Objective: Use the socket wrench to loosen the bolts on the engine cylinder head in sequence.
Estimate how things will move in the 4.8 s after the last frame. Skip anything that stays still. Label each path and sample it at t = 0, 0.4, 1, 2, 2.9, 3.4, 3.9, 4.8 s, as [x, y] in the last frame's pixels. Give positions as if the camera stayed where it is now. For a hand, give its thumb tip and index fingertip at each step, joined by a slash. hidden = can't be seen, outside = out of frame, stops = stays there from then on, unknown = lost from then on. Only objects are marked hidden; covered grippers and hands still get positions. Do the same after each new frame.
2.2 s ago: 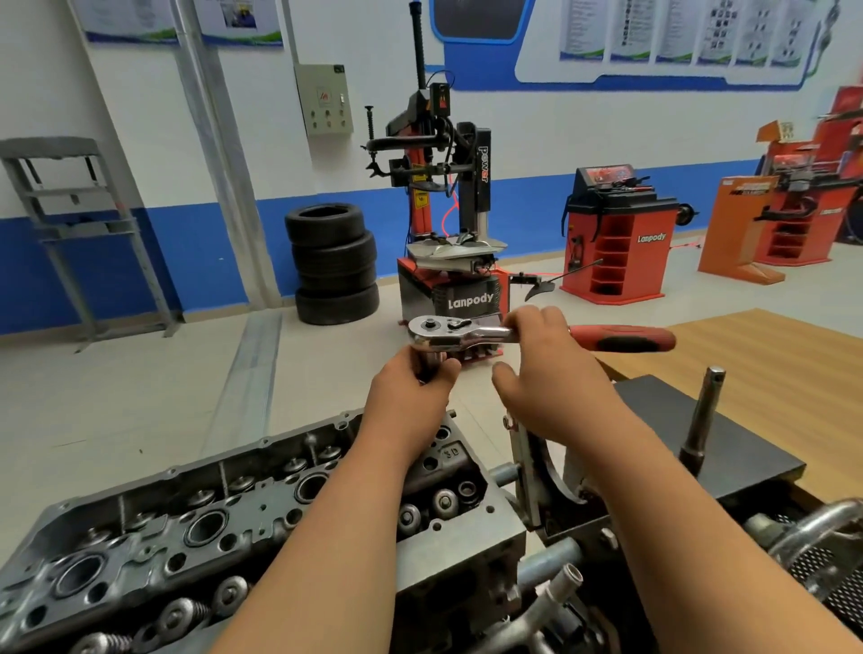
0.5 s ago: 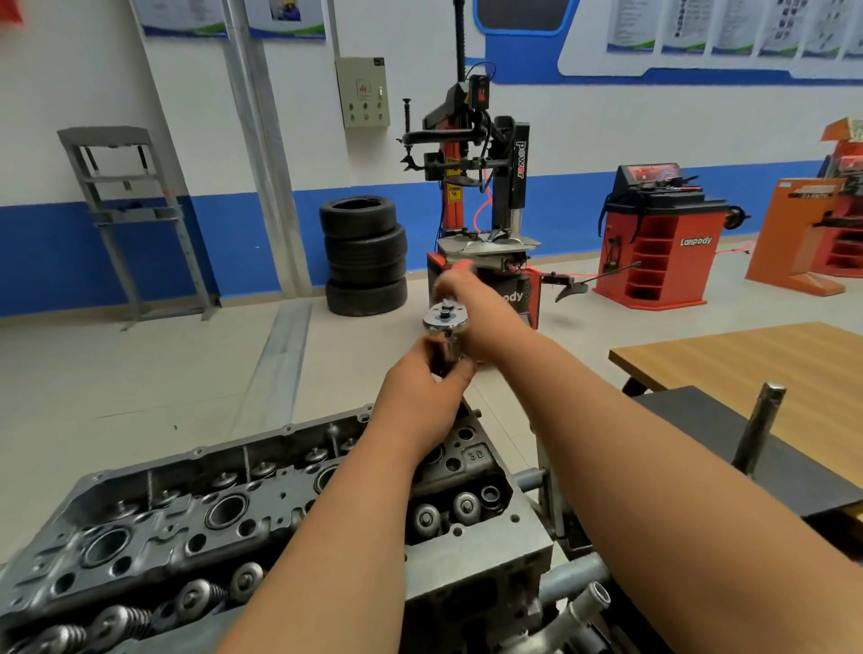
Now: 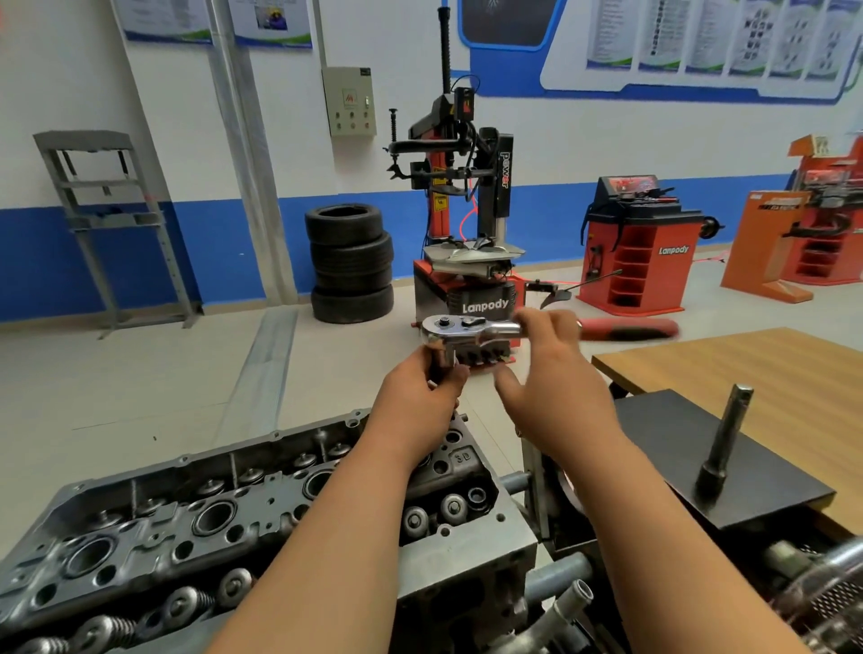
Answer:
ratchet socket wrench with red handle: [506, 329] [506, 363] [449, 316] [472, 315] [507, 355] [451, 315] [456, 313] [507, 336]
right hand: [497, 367]/[510, 318] [473, 419]/[513, 335] [443, 326]/[436, 307] [471, 324]/[474, 300] [472, 417]/[510, 335] [449, 327]/[446, 296] [450, 332]/[449, 300] [495, 360]/[521, 331]

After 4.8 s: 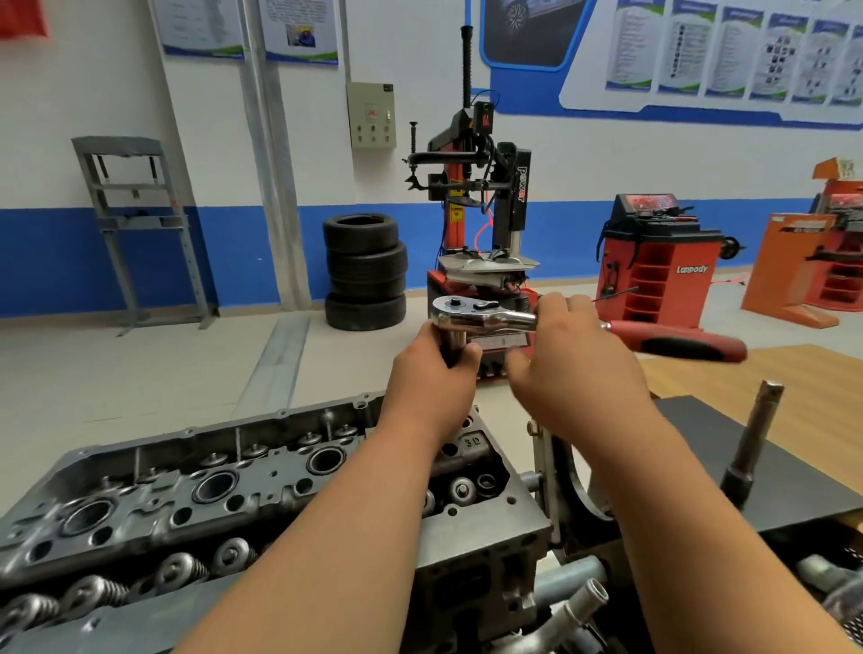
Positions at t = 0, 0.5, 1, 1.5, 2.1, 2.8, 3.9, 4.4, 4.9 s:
ratchet socket wrench with red handle: [523, 320] [450, 300] [524, 328] [517, 319] [460, 299] [523, 331] [529, 337] [525, 317] [460, 297]
left hand: [475, 342]/[472, 341] [466, 335]/[465, 330] [481, 338]/[480, 347] [472, 343]/[471, 352] [471, 335]/[474, 339] [477, 337]/[479, 343] [475, 330]/[468, 336] [484, 326]/[486, 339] [470, 326]/[476, 337]
right hand: [510, 343]/[537, 315] [445, 327]/[438, 282] [507, 377]/[531, 309] [519, 349]/[530, 308] [466, 313]/[453, 286] [520, 374]/[536, 320] [501, 391]/[530, 322] [525, 334]/[536, 312] [453, 308]/[451, 280]

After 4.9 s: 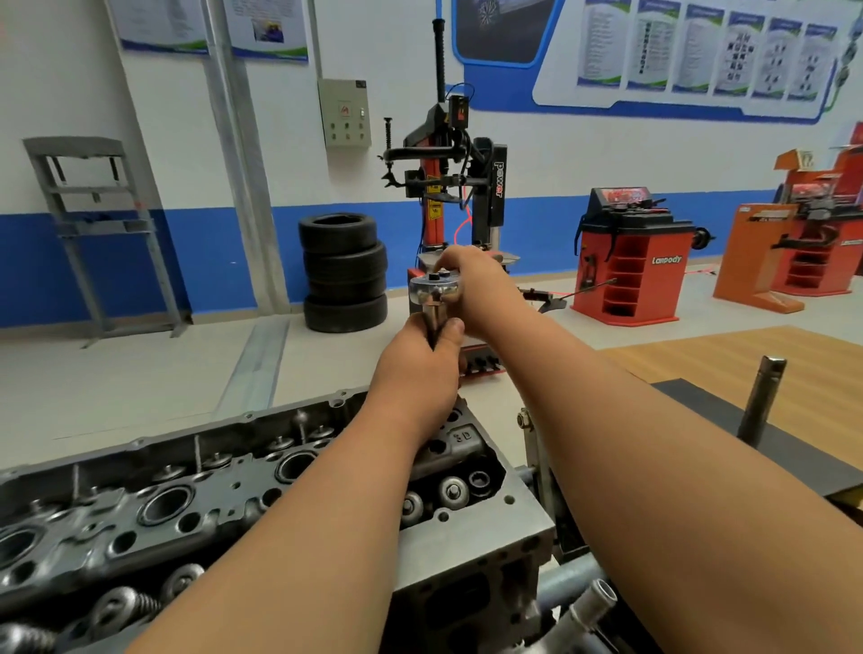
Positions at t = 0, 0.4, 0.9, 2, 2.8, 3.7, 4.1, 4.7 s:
ratchet socket wrench with red handle: [442, 282] [506, 289] [518, 306] [498, 286] [484, 286] [515, 296] [488, 314] [432, 281]
right hand: [435, 295]/[432, 265] [503, 311]/[518, 276] [508, 332]/[535, 296] [491, 299]/[501, 281] [482, 299]/[486, 292] [491, 330]/[507, 283] [475, 359]/[496, 294] [431, 315]/[415, 264]

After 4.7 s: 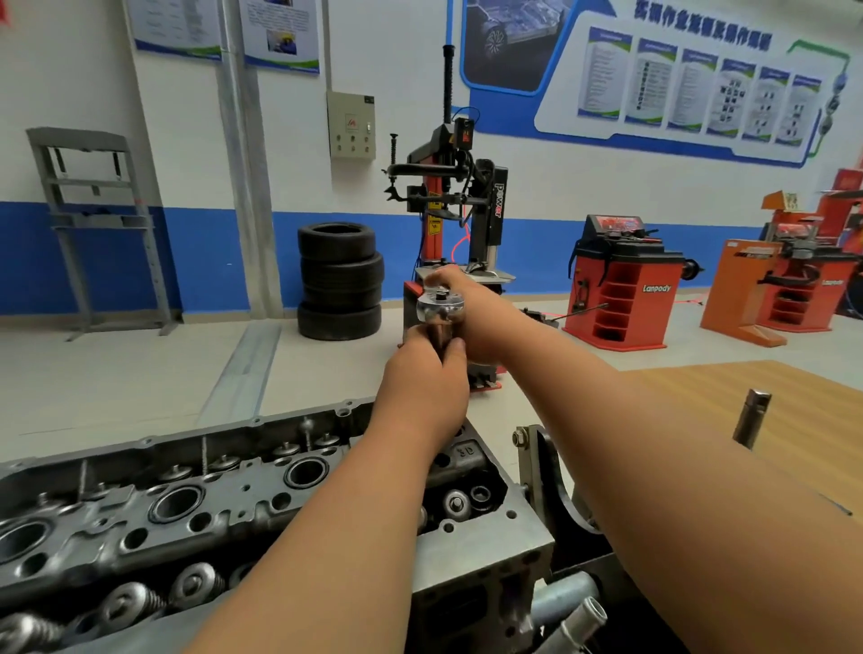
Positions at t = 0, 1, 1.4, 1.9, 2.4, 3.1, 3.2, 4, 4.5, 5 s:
ratchet socket wrench with red handle: [440, 299] [510, 336] [458, 298] [510, 309] [520, 336] [437, 299] [440, 300] [534, 337] [435, 299] [507, 303]
left hand: [456, 332]/[454, 330] [464, 337]/[468, 351] [464, 338]/[464, 339] [467, 338]/[467, 350] [470, 342]/[470, 352] [451, 332]/[447, 327] [456, 333]/[451, 326] [471, 333]/[469, 330] [452, 337]/[455, 331] [458, 334]/[462, 340]
right hand: [436, 332]/[424, 282] [495, 401]/[524, 321] [472, 320]/[468, 288] [515, 352]/[528, 296] [514, 381]/[536, 322] [419, 326]/[411, 280] [433, 329]/[425, 279] [520, 386]/[548, 320] [427, 330]/[427, 275] [519, 338]/[523, 285]

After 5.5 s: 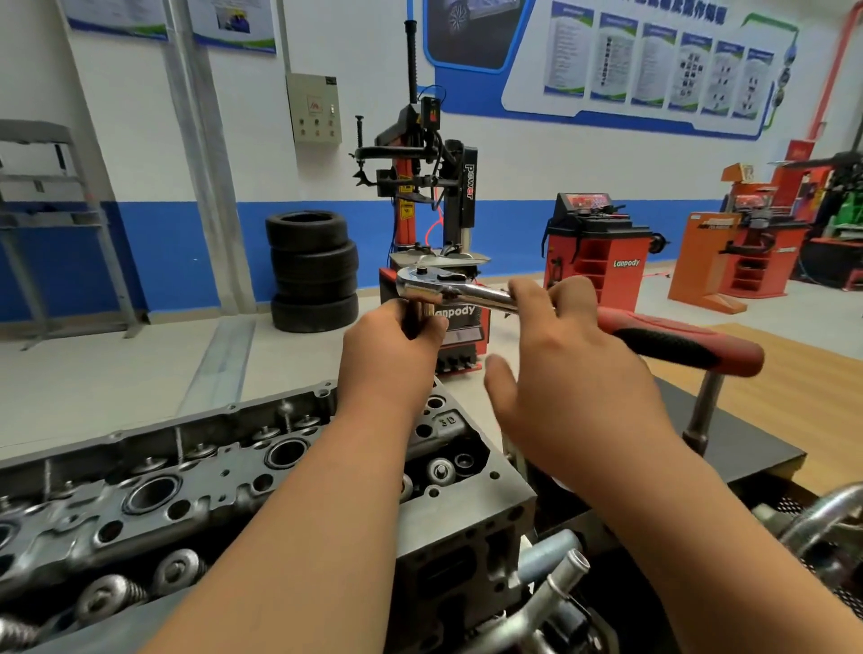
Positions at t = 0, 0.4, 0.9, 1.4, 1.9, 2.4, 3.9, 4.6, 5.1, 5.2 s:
ratchet socket wrench with red handle: [499, 299] [428, 271] [495, 281] [511, 304] [433, 269] [512, 297] [517, 303] [434, 268] [478, 272] [508, 286]
right hand: [490, 351]/[517, 276] [440, 301]/[434, 254] [495, 327]/[509, 261] [501, 338]/[522, 291] [443, 275]/[449, 283] [494, 338]/[513, 280] [502, 372]/[524, 288] [440, 299]/[442, 257] [473, 307]/[482, 262] [500, 326]/[515, 268]

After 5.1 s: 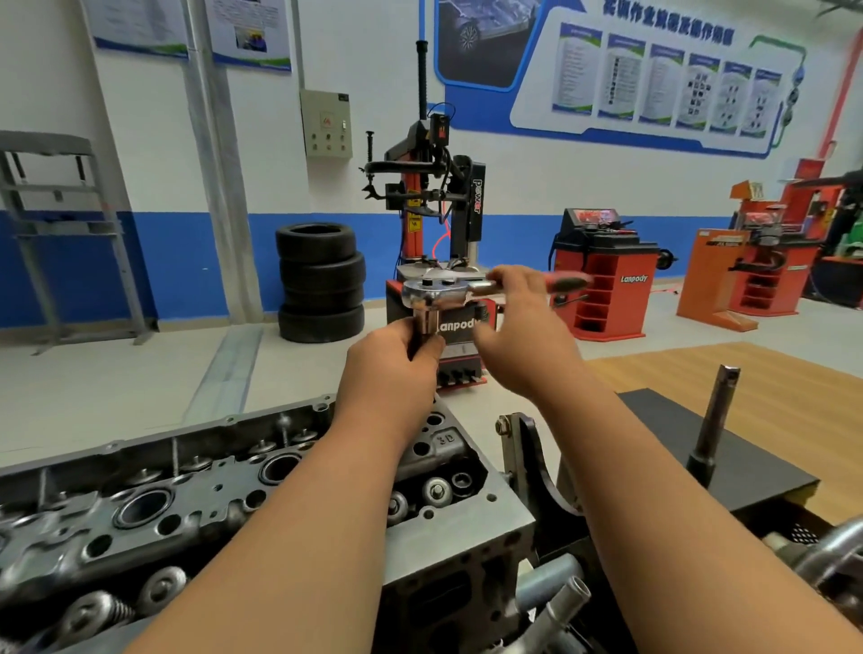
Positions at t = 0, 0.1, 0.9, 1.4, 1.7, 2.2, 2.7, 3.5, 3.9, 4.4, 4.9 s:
ratchet socket wrench with red handle: [480, 287] [510, 303] [411, 288] [497, 300] [456, 303] [428, 234] [412, 252] [330, 324] [310, 334] [317, 335] [330, 323]
left hand: [437, 330]/[447, 329] [438, 330]/[448, 330] [433, 343]/[436, 352] [440, 346]/[438, 349] [440, 347]/[436, 361] [417, 386]/[435, 400] [340, 315]/[365, 306] [357, 387]/[355, 374] [348, 386]/[344, 389] [343, 380]/[340, 381] [359, 368]/[350, 368]
right hand: [475, 322]/[484, 277] [500, 342]/[517, 284] [389, 320]/[381, 274] [512, 328]/[512, 283] [440, 310]/[487, 316] [392, 244]/[435, 251] [378, 266]/[425, 273] [311, 341]/[351, 344] [277, 357]/[318, 337] [293, 352]/[338, 331] [266, 332]/[316, 321]

